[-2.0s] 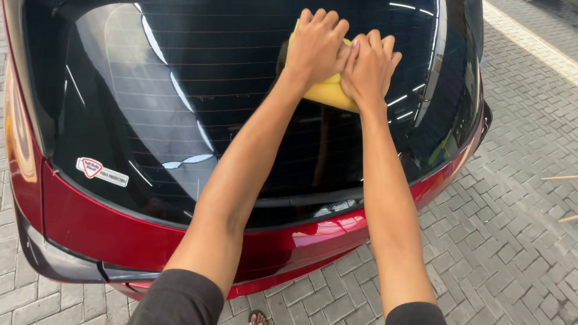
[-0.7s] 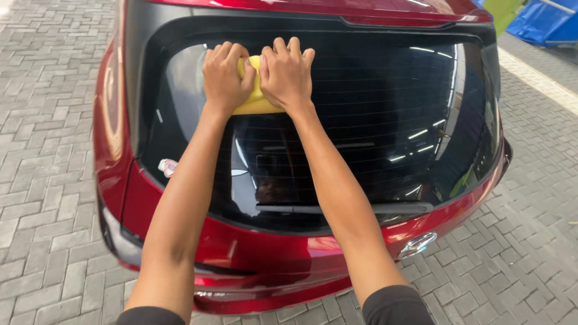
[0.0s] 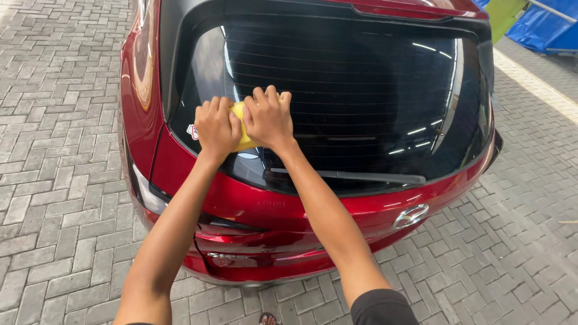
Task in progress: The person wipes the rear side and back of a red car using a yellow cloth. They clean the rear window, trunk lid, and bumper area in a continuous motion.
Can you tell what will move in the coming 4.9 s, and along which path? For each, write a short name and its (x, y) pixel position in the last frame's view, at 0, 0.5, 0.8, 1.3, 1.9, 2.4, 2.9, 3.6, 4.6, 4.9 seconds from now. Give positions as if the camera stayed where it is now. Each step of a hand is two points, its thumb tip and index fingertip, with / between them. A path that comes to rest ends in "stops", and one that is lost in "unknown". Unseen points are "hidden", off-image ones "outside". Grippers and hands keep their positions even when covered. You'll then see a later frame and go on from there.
yellow cloth: (241, 125) (302, 138) (348, 130) (383, 100) (362, 60) (318, 63) (290, 100) (318, 136) (385, 125) (396, 107)
left hand: (239, 114)/(235, 107) (301, 128)/(299, 118) (356, 119)/(357, 108) (397, 83)/(395, 71) (371, 35)/(363, 34) (322, 44)/(316, 39) (288, 89)/(282, 84) (316, 126)/(312, 119) (389, 112)/(387, 103) (404, 92)/(401, 82)
right hand: (240, 107)/(247, 106) (305, 123)/(311, 126) (360, 117)/(362, 121) (400, 79)/(399, 88) (375, 34)/(373, 43) (329, 38)/(330, 43) (297, 80)/(303, 82) (325, 121)/(326, 125) (397, 106)/(397, 113) (410, 86)/(410, 93)

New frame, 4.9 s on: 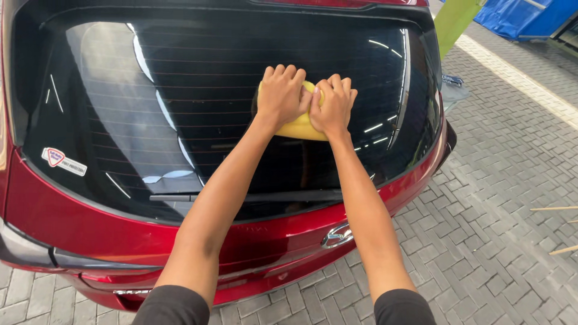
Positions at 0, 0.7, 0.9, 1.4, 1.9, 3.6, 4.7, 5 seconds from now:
yellow cloth: (302, 111) (289, 45) (274, 36) (207, 35) (168, 66) (292, 102) (277, 74) (274, 66)
left hand: (309, 94)/(305, 82) (293, 17)/outside (270, 8)/outside (199, 9)/outside (152, 50)/(144, 5) (281, 92)/(280, 84) unknown
right hand: (312, 87)/(316, 94) (301, 19)/outside (283, 7)/outside (208, 5)/outside (162, 42)/outside (300, 109)/(301, 96) (379, 121)/(369, 101) (271, 76)/(272, 43)

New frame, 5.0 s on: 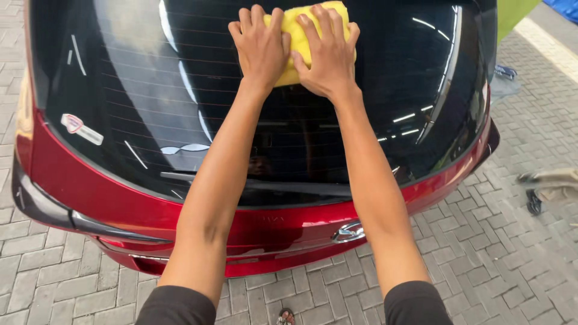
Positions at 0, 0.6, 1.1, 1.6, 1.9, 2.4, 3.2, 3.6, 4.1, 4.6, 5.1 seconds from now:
yellow cloth: (296, 43) (204, 53) (118, 99) (84, 158) (88, 190) (143, 224) (264, 220) (311, 219) (353, 229) (333, 240) (264, 241)
left hand: (284, 28)/(279, 14) (188, 42)/(180, 27) (101, 95)/(88, 77) (54, 166)/(43, 154) (56, 209)/(47, 195) (121, 241)/(117, 227) (252, 225)/(259, 217) (304, 223)/(309, 217) (355, 243)/(358, 237) (326, 255)/(328, 248) (253, 257)/(249, 243)
right hand: (293, 55)/(297, 17) (201, 47)/(202, 15) (103, 96)/(102, 59) (53, 173)/(41, 138) (58, 217)/(31, 185) (131, 252)/(123, 225) (268, 240)/(279, 215) (317, 238)/(328, 216) (358, 254)/(370, 233) (339, 265)/(348, 245) (263, 264)/(272, 243)

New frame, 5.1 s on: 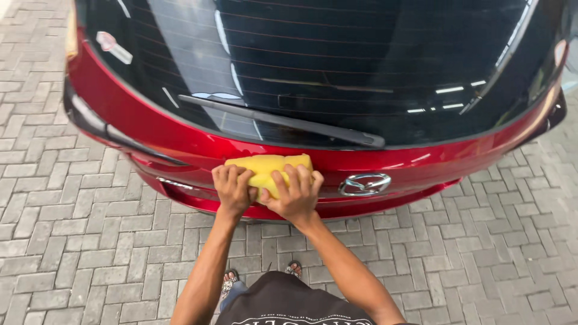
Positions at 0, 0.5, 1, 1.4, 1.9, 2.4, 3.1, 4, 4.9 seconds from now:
yellow cloth: (268, 174) (196, 174) (213, 196) (250, 197) (308, 188) (300, 194) (221, 192) (227, 199) (230, 203)
left hand: (256, 187)/(255, 175) (167, 182)/(167, 172) (205, 201)/(194, 195) (244, 198)/(244, 192) (299, 187)/(303, 181) (294, 195)/(298, 193) (212, 196)/(214, 191) (220, 206)/(226, 202) (227, 200)/(223, 194)
right hand: (264, 194)/(277, 178) (178, 188)/(176, 172) (198, 212)/(202, 200) (242, 203)/(259, 196) (304, 190)/(321, 187) (301, 200)/(314, 199) (212, 210)/(230, 192) (236, 207)/(236, 199) (232, 204)/(241, 196)

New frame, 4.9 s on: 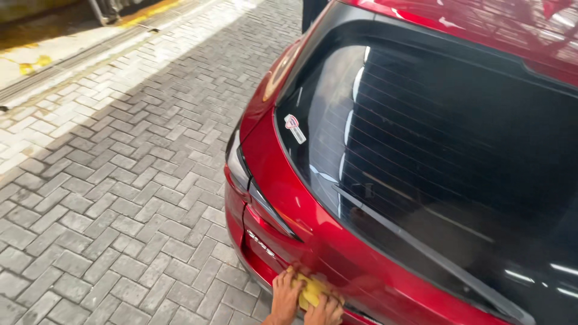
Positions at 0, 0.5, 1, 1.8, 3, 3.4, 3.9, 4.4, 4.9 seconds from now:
yellow cloth: (312, 292) (297, 294) (303, 287) (275, 274) (300, 284) (270, 269) (278, 284) (317, 306) (324, 299)
left hand: (312, 288)/(310, 279) (292, 299)/(292, 282) (298, 283)/(294, 273) (267, 267)/(264, 260) (296, 271)/(288, 269) (269, 257)/(262, 254) (280, 273)/(268, 272) (317, 293)/(305, 293) (320, 287)/(309, 283)

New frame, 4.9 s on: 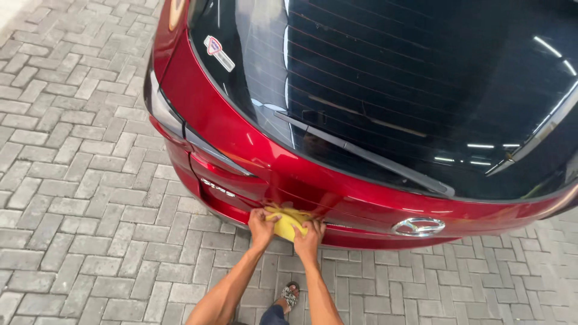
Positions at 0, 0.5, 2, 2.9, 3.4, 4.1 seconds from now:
yellow cloth: (288, 224) (249, 217) (416, 214) (448, 222) (466, 224) (509, 180)
left hand: (283, 215)/(272, 215) (242, 214)/(230, 217) (407, 195)/(396, 196) (442, 216)/(433, 217) (472, 224)/(468, 219) (507, 179)/(515, 157)
right hand: (289, 222)/(304, 225) (250, 225)/(263, 224) (435, 215)/(448, 215) (455, 233)/(485, 220) (477, 237)/(507, 222) (515, 185)/(532, 166)

